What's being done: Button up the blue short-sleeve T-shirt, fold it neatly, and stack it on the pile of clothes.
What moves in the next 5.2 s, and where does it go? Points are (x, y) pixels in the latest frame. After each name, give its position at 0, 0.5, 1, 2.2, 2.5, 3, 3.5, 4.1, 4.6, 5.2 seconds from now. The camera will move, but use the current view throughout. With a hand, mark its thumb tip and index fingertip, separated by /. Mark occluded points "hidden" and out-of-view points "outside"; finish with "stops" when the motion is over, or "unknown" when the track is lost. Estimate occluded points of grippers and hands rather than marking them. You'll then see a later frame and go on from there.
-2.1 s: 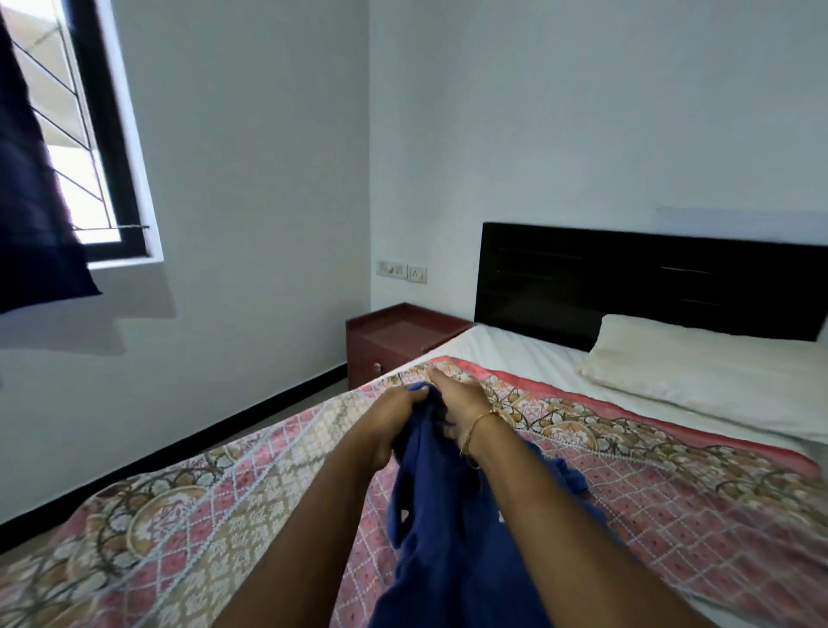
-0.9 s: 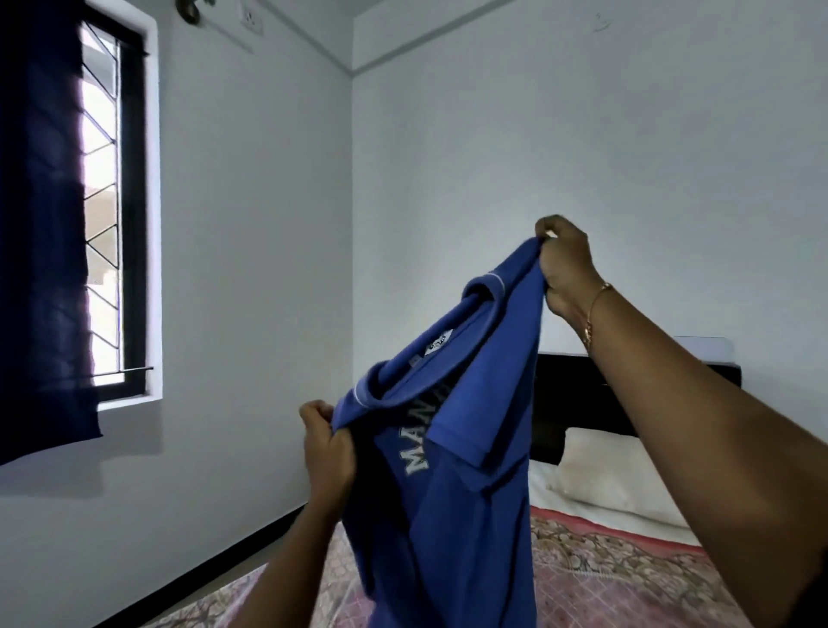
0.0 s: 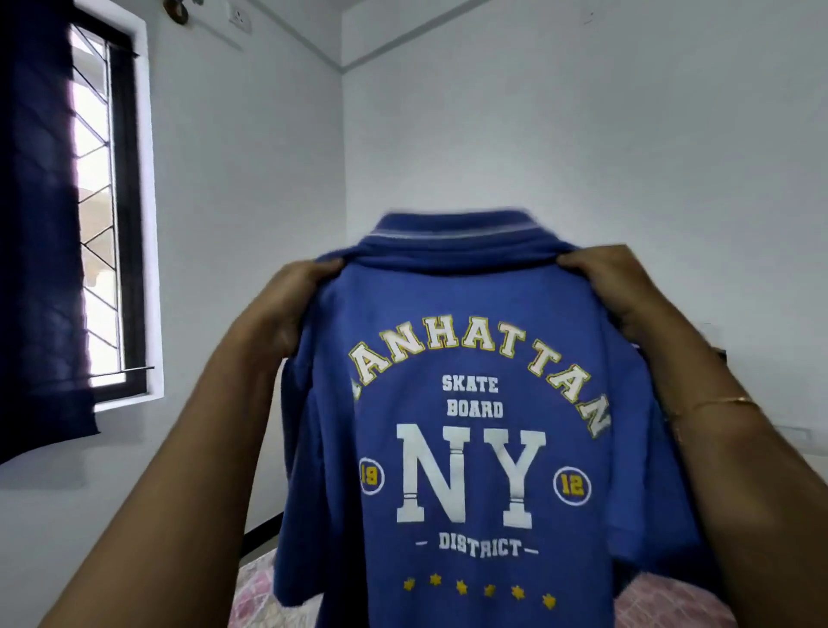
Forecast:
blue short-sleeve polo T-shirt: (472, 557) (492, 591) outside outside outside outside outside outside outside outside
left hand: (353, 285)/(366, 294) (389, 407)/(381, 410) (404, 529)/(405, 530) outside outside outside outside outside/(554, 608) outside/(591, 602) (496, 565)/(501, 549)
right hand: (553, 273)/(559, 286) (555, 407)/(555, 414) (517, 525)/(507, 513) outside outside outside outside (578, 588)/(594, 560) (617, 560)/(635, 557) (523, 620)/outside

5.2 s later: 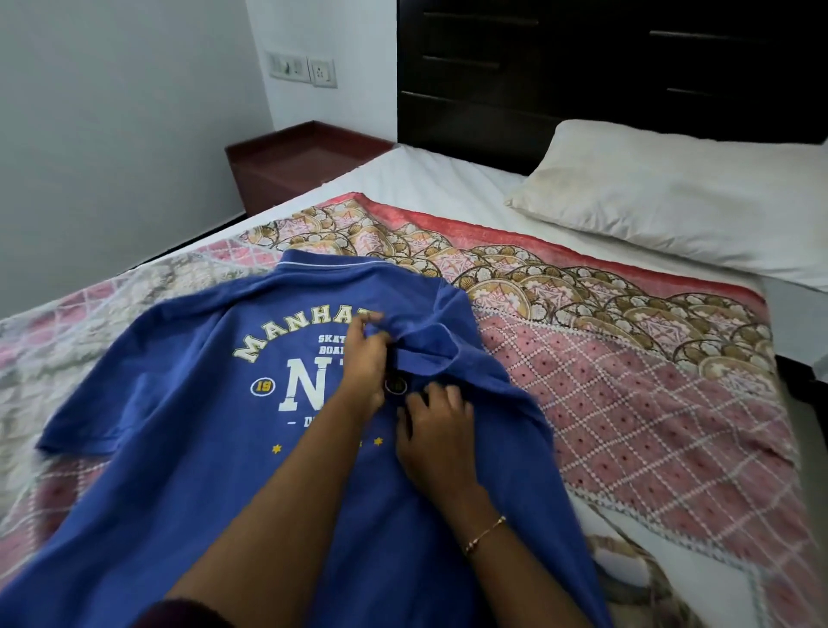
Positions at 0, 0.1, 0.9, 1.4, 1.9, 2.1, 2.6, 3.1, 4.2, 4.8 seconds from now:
blue short-sleeve polo T-shirt: (362, 460) (346, 473) (336, 471) (331, 488) (313, 500) (325, 509) (218, 599) (210, 607) (184, 619) (222, 579)
left hand: (384, 337)/(392, 319) (372, 325)/(394, 301) (298, 346)/(289, 344) (333, 415)/(351, 404) (381, 528)/(379, 511) (397, 603)/(399, 592) (357, 592)/outside outside/(368, 613) outside outside
right hand: (408, 410)/(411, 418) (426, 409)/(427, 420) (411, 408)/(410, 413) (425, 455)/(451, 416) (557, 542)/(553, 500) (553, 554)/(557, 550) outside/(376, 583) outside outside (367, 461)/(376, 444)

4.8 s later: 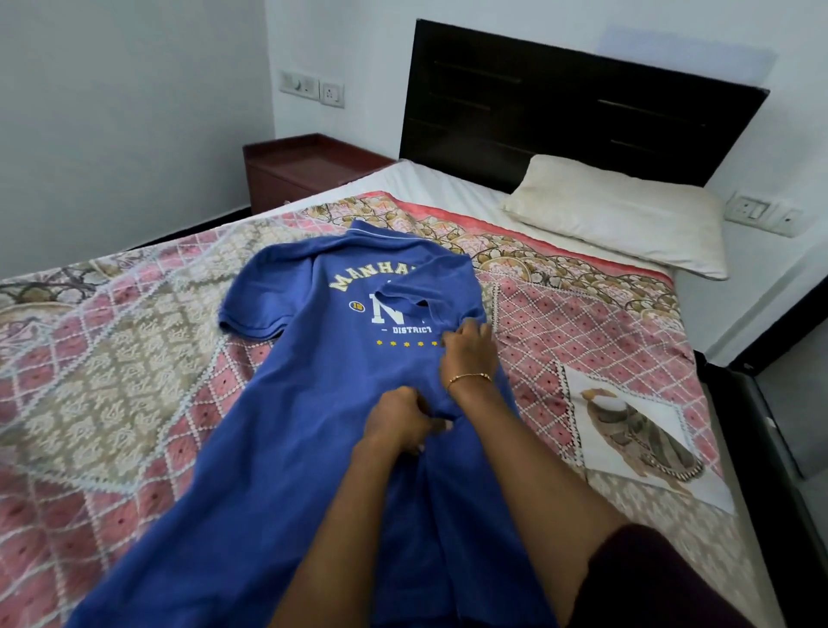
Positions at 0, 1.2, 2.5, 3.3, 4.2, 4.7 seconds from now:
blue short-sleeve polo T-shirt: (362, 408) (369, 377) (353, 401) (376, 373) (380, 394) (383, 395)
left hand: (445, 428)/(430, 426) (418, 432)/(406, 430) (300, 363)/(277, 366) (346, 441)/(347, 440) (382, 516)/(367, 414) (354, 425)/(346, 433)
right hand: (453, 337)/(450, 335) (397, 289)/(407, 261) (378, 381)/(384, 373) (358, 412)/(374, 382) (400, 386)/(408, 394) (391, 397)/(396, 384)

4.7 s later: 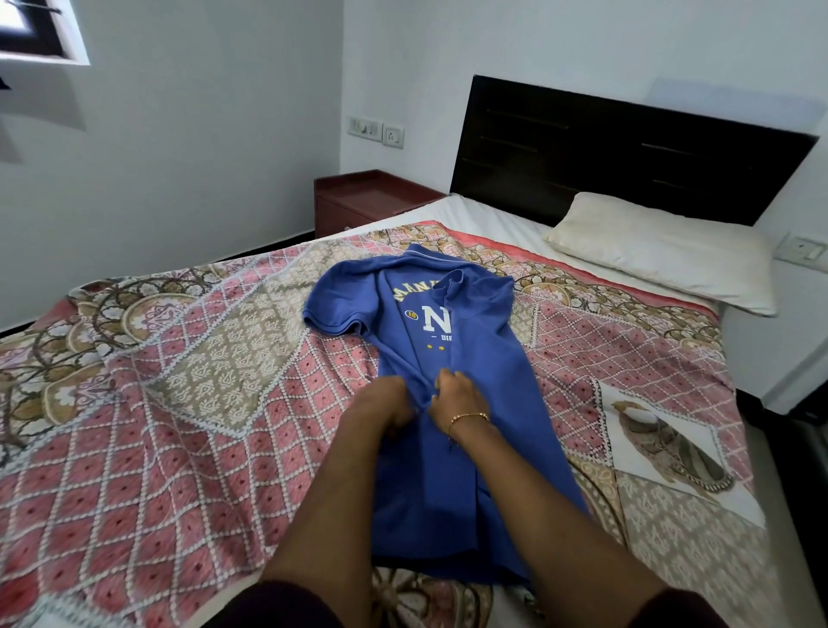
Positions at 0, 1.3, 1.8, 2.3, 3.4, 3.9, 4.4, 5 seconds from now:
blue short-sleeve polo T-shirt: (433, 388) (452, 359) (459, 353) (467, 357) (442, 348) (451, 344) (448, 342) (446, 348)
left hand: (409, 409)/(401, 416) (443, 346)/(431, 321) (469, 363)/(444, 330) (471, 368)/(452, 350) (474, 365)/(479, 337) (467, 363)/(488, 351) (466, 355)/(489, 349) (475, 376)/(484, 350)
right hand: (440, 391)/(444, 382) (490, 292)/(481, 298) (486, 279)/(486, 276) (517, 284)/(507, 296) (409, 277)/(423, 260) (502, 291)/(497, 288) (473, 261)/(457, 276) (417, 313)/(427, 297)

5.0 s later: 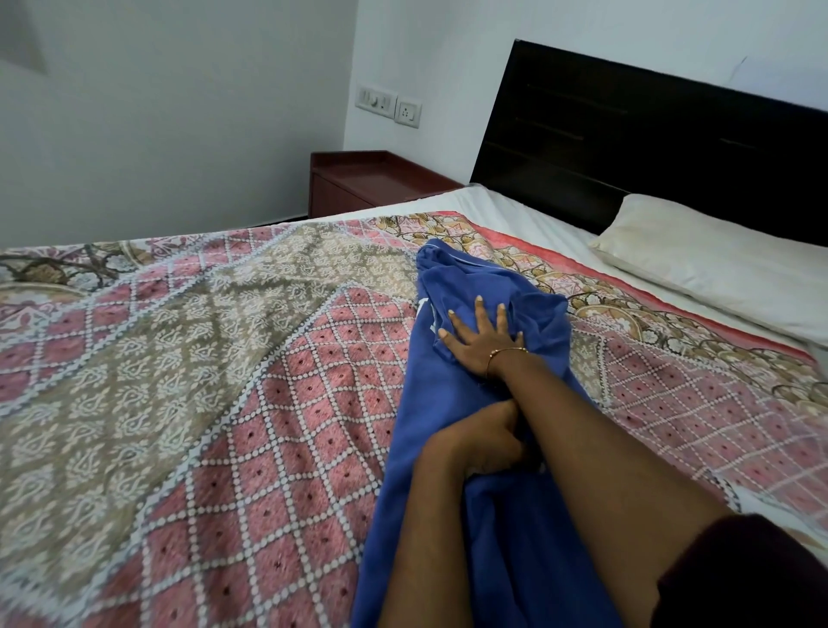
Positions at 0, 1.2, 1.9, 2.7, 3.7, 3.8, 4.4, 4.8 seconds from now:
blue short-sleeve polo T-shirt: (479, 395) (545, 516) (561, 561) (532, 426) (549, 539) (540, 552) stops
left hand: (530, 455)/(543, 407) outside/(470, 558) outside (403, 430)/(397, 427) outside outside/(366, 595) (397, 579)/(424, 471) (342, 624)/(420, 532)
right hand: (438, 335)/(451, 310) outside outside (676, 459)/(648, 457) outside outside outside/(671, 580) outside/(694, 625)

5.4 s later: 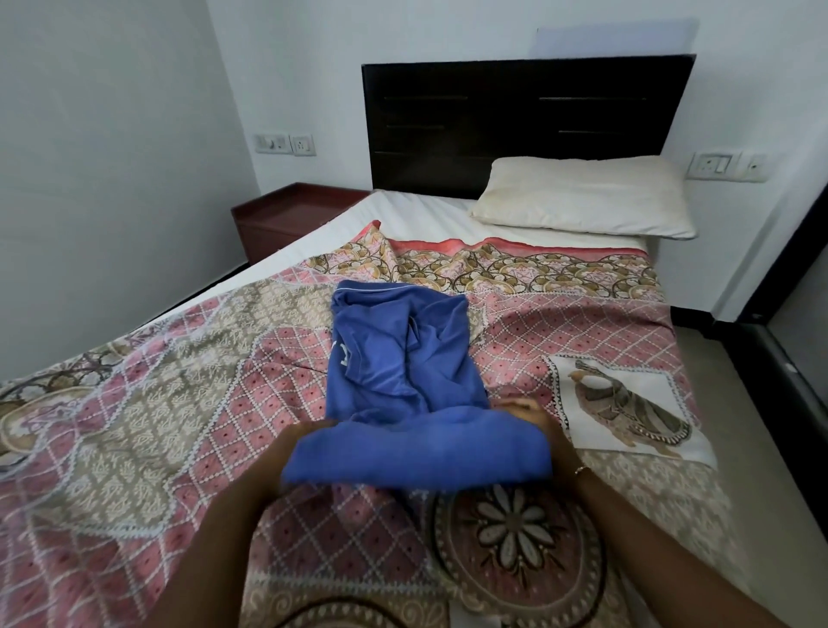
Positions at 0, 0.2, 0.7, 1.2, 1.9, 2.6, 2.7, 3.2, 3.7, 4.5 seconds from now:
blue short-sleeve polo T-shirt: (408, 401) (399, 366) (401, 369) (406, 372) (410, 365) (395, 320) (398, 319) (421, 207) (294, 116) hidden
left hand: (308, 421)/(319, 401) (310, 394)/(323, 399) (318, 401)/(322, 403) (325, 389)/(334, 410) (346, 388)/(338, 355) (361, 301)/(340, 326) (361, 302)/(349, 320) (409, 175)/(400, 169) outside unknown
right hand: (498, 420)/(491, 408) (495, 372)/(487, 372) (500, 379)/(502, 380) (491, 375)/(493, 392) (477, 356)/(468, 344) (461, 314)/(466, 325) (464, 314)/(465, 325) (462, 154)/(448, 182) (269, 84)/(253, 90) unknown

